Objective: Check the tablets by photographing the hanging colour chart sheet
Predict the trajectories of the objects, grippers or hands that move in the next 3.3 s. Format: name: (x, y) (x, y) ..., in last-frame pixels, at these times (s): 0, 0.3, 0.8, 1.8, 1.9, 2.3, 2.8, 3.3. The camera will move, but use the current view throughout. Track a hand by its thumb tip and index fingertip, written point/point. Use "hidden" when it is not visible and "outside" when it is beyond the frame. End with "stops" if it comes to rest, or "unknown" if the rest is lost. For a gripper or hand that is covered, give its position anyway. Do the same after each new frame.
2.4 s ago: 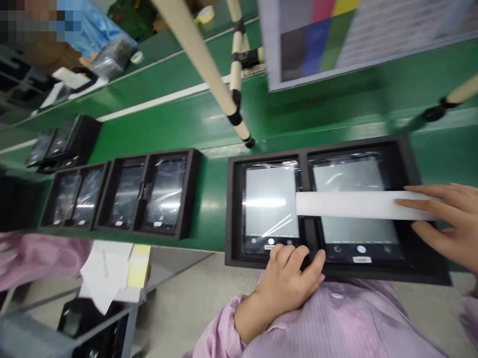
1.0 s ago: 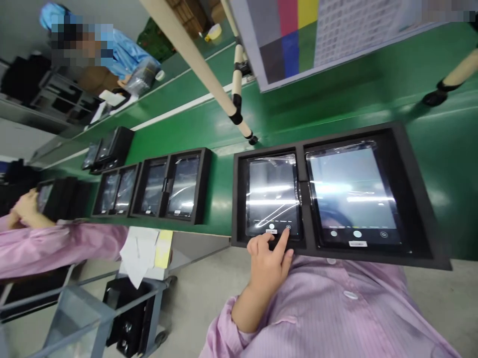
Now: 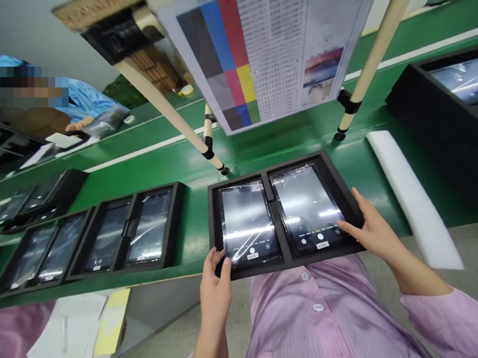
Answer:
black tablet: (247, 223) (248, 225) (249, 201) (292, 175) (291, 176) (286, 186) (299, 263) (245, 237)
left hand: (224, 255)/(215, 246) (219, 242)/(224, 230) (199, 260)/(198, 228) (285, 226)/(207, 223) (287, 227)/(207, 222) (239, 242)/(222, 205) (237, 249)/(235, 224) (214, 243)/(216, 227)
right hand: (336, 216)/(347, 188) (334, 211)/(340, 188) (317, 234)/(297, 188) (359, 195)/(313, 201) (360, 194)/(313, 201) (354, 191)/(301, 190) (351, 203)/(377, 122) (334, 200)/(328, 190)

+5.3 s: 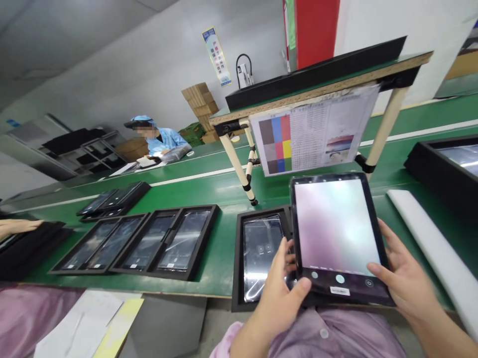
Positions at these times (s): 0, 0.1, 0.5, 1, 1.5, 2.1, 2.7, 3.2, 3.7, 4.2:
black tablet: (336, 237) (332, 230) (329, 204) (324, 204) (321, 206) (318, 206) (320, 250) (334, 251) (336, 246) (336, 246)
right hand: (363, 254)/(369, 219) (370, 247)/(364, 213) (395, 219)/(350, 218) (386, 216)/(332, 208) (380, 220)/(334, 215) (377, 218)/(328, 212) (377, 234)/(358, 191) (382, 220)/(363, 188) (369, 205)/(349, 195) (333, 240)/(325, 240)

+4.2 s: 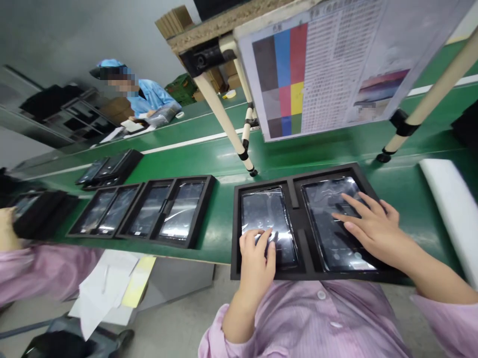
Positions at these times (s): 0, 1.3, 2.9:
black two-slot foam tray: (167, 209) (167, 209) (206, 225)
black tablet: (149, 210) (149, 210) (175, 237)
black tablet: (184, 209) (184, 209) (222, 219)
left hand: (268, 243)/(272, 231) (276, 238)/(276, 224) (246, 248)/(236, 257)
right hand: (344, 221)/(332, 218) (396, 270)/(389, 231) (324, 252)/(324, 217)

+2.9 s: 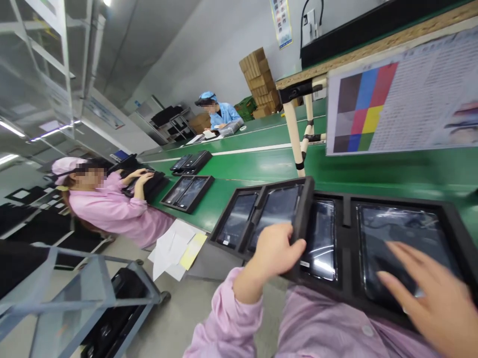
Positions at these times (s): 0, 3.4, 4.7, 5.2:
white foam strip: hidden (467, 266) hidden outside
black two-slot foam tray: (260, 217) (356, 243) stops
black tablet: (237, 219) (310, 234) stops
black tablet: (276, 214) (410, 255) stops
left hand: (297, 243)/(288, 247) (372, 306)/(380, 297) (324, 285)/(330, 272) (306, 270)/(310, 259)
right hand: (385, 271)/(387, 237) outside unknown

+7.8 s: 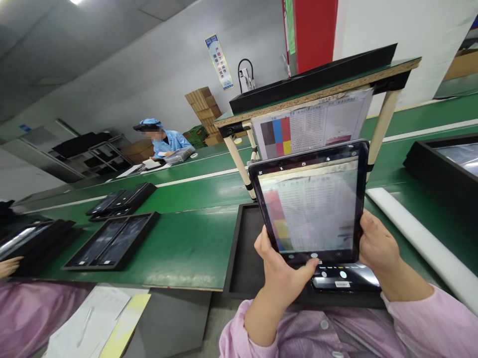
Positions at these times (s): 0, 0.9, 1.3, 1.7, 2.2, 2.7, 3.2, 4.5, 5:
black tablet: (311, 206) (309, 203) (305, 213) (311, 228) (292, 240) (263, 244) (253, 249) stops
black tablet: (344, 276) (344, 276) (344, 276) (344, 276) (344, 276) (344, 276) (329, 240) (315, 205) (313, 204)
left hand: (308, 254)/(263, 227) (313, 253)/(263, 228) (262, 247)/(262, 228) (263, 249)/(256, 232) (254, 249)/(253, 235) (238, 241)/(239, 237) (277, 256)/(277, 243) (310, 252)/(265, 231) (303, 251)/(264, 234)
right hand: (359, 205)/(325, 194) (353, 206)/(328, 206) (360, 212)/(324, 195) (351, 223)/(355, 173) (355, 218)/(346, 187) (352, 246)/(359, 250) (337, 244)/(349, 222) (360, 216)/(318, 223) (359, 218)/(321, 217)

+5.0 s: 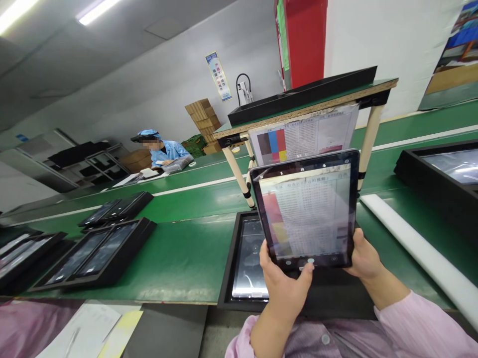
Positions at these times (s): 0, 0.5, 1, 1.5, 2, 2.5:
black tablet: (307, 212) (306, 224) (302, 213) (300, 213) (301, 216) (344, 236)
left hand: (300, 259)/(262, 242) (258, 252)/(258, 238) (307, 268)/(248, 240) (307, 265)/(250, 239) (252, 250)/(242, 229) (273, 252)/(269, 235)
right hand: (352, 225)/(316, 225) (356, 238)/(318, 238) (350, 232)/(319, 233) (348, 233)/(320, 236) (352, 231)/(312, 222) (363, 229)/(349, 183)

